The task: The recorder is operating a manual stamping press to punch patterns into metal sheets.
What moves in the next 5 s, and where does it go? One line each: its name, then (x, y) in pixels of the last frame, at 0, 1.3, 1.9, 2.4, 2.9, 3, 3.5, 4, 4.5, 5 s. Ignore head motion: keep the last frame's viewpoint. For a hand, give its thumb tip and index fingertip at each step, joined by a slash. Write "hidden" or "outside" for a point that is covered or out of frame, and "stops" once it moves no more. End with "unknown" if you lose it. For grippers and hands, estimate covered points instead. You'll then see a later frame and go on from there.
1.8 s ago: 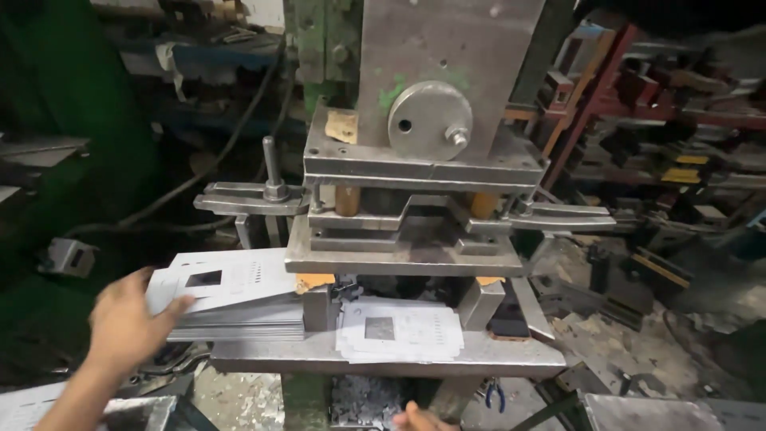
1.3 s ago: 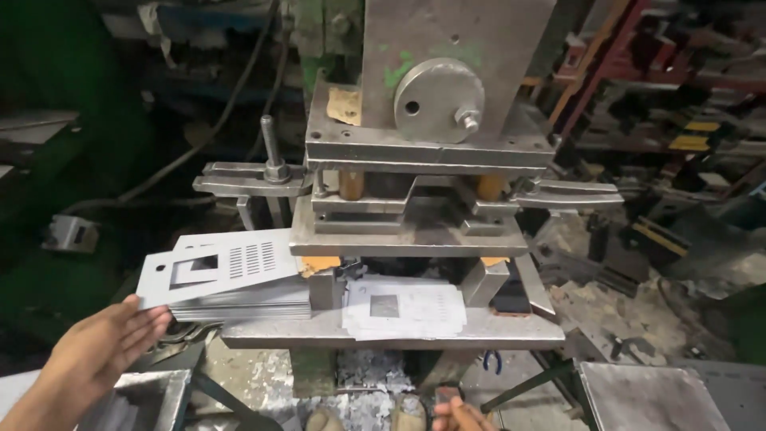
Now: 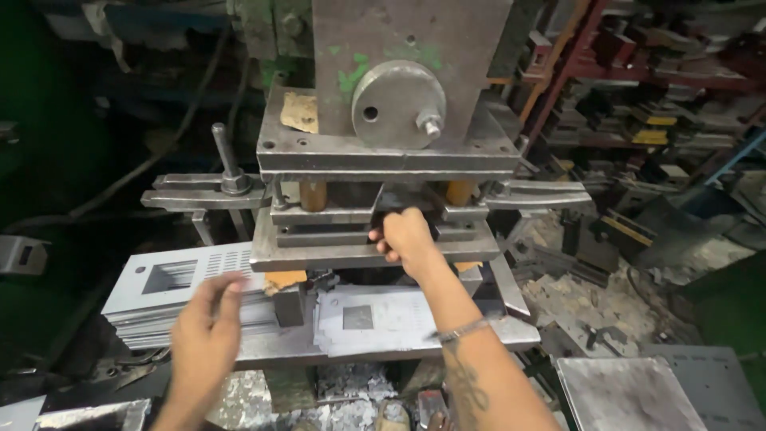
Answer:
slotted metal sheet: (405, 204) (392, 214) (379, 326) (370, 327) stops
slotted metal sheet: (189, 274) (189, 274) (195, 281) (186, 293) (303, 359) (338, 324) (407, 210) (402, 205) stops
left hand: (237, 288)/(237, 280) (232, 321)/(197, 276) (168, 313)/(180, 282) (163, 319)/(167, 293) (277, 422)/(294, 370) (298, 389)/(295, 317) (250, 339)/(228, 270) (250, 347)/(224, 272) (247, 342)/(221, 270) (240, 333)/(222, 272)
right hand: (390, 223)/(381, 228) (399, 227)/(392, 233) (398, 345)/(392, 359) (364, 372)/(357, 390) (342, 358)/(350, 336) (370, 331)/(368, 319) (399, 224)/(387, 228) (402, 224)/(397, 218) (399, 229)/(392, 223) (399, 229)/(392, 222)

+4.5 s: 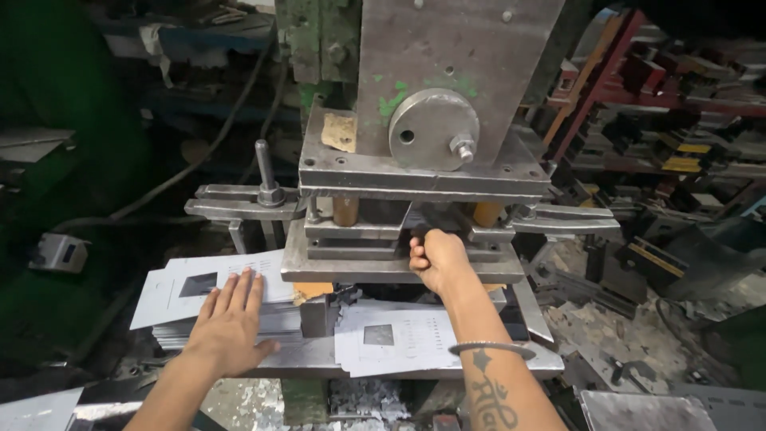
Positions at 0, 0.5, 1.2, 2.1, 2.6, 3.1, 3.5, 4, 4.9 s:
slotted metal sheet: (429, 220) (430, 223) (401, 283) (400, 317) (399, 339) stops
slotted metal sheet: (215, 286) (215, 286) (215, 286) (389, 336) (426, 252) (431, 223) stops
left hand: (275, 348)/(254, 276) (269, 339)/(255, 277) (258, 330)/(251, 274) (331, 401)/(325, 327) (271, 342)/(250, 276) (272, 347)/(248, 278) (272, 349)/(249, 281) (275, 352)/(249, 281) (272, 345)/(249, 282)
right hand: (425, 245)/(418, 238) (426, 244)/(419, 238) (433, 308)/(423, 316) (436, 342)/(427, 338) (468, 276)/(459, 270) (435, 266)/(425, 262) (425, 239)/(414, 243) (425, 243)/(420, 239) (431, 239)/(423, 238)

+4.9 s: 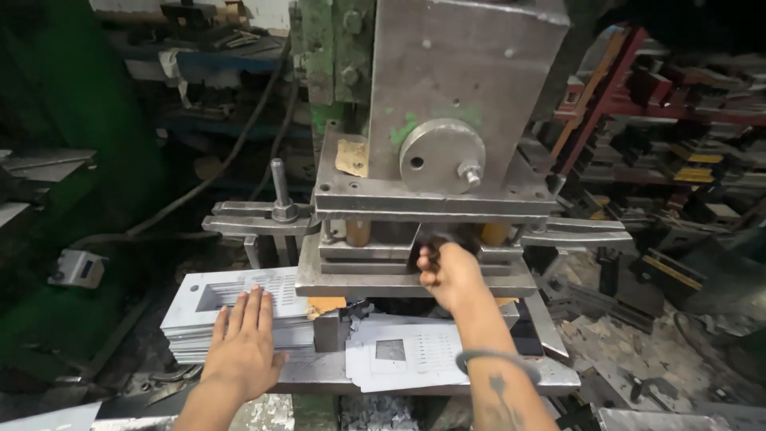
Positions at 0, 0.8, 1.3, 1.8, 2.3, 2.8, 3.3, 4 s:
slotted metal sheet: (443, 237) (415, 350) stops
slotted metal sheet: (238, 295) (238, 295) (223, 314) (367, 367) (422, 239) (421, 243) (444, 235) (441, 229)
left hand: (283, 356)/(261, 293) (213, 333)/(208, 289) (165, 364)/(178, 329) (304, 422)/(322, 400) (277, 362)/(246, 286) (278, 364)/(246, 287) (280, 363)/(244, 287) (278, 360)/(240, 285)

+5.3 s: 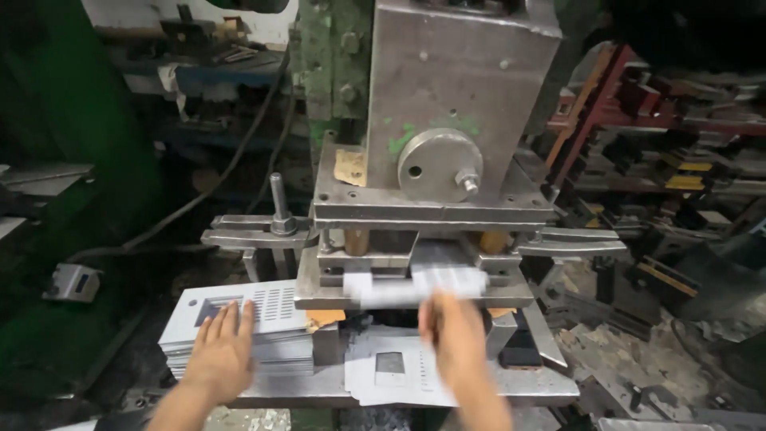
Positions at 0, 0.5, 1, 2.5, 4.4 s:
slotted metal sheet: (415, 285) (409, 369) (409, 369) (409, 369) hidden
slotted metal sheet: (237, 308) (206, 357) (388, 371) (444, 250) (416, 384)
slotted metal sheet: hidden (243, 310) (243, 310) (243, 310) (419, 349)
left hand: (254, 360)/(242, 299) (196, 374)/(216, 356) (314, 376)/(316, 337) (275, 369)/(249, 306) (336, 371)/(326, 326)
right hand: (438, 296)/(429, 310) (435, 407)/(429, 419) unknown

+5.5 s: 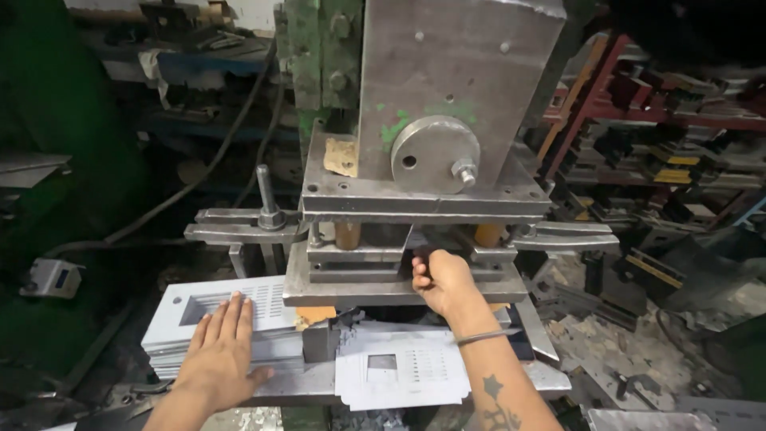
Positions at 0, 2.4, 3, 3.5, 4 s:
slotted metal sheet: (433, 241) hidden (400, 362) stops
slotted metal sheet: (223, 306) (385, 354) (435, 239) (431, 237) (431, 245)
left hand: (268, 374)/(242, 302) (320, 383)/(314, 335) (270, 360)/(234, 298) (268, 363)/(233, 299) (264, 361)/(233, 299)
right hand: (428, 261)/(420, 255) (416, 400)/(415, 389) (423, 255)/(411, 259) (420, 256)/(412, 253) (423, 263)/(414, 254)

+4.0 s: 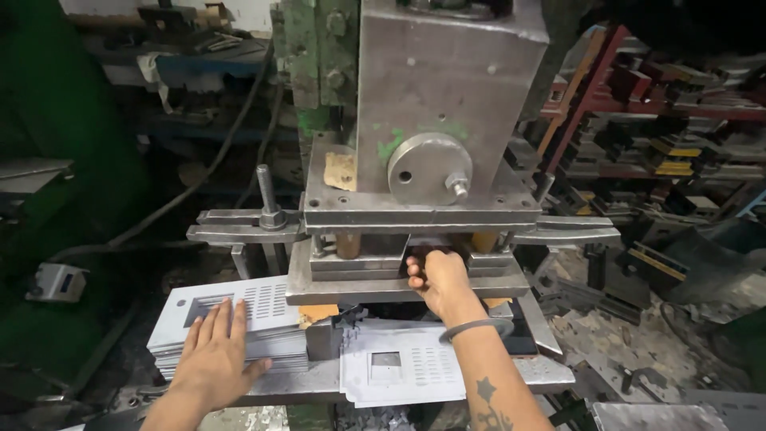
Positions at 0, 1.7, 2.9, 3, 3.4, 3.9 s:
slotted metal sheet: (433, 244) (402, 354) stops
slotted metal sheet: (227, 309) (387, 386) (431, 235) (431, 234) (433, 234) (431, 244)
left hand: (268, 363)/(235, 301) outside/(378, 403) (276, 374)/(237, 301) (277, 372)/(237, 301) (273, 370)/(238, 301) (269, 366)/(238, 301)

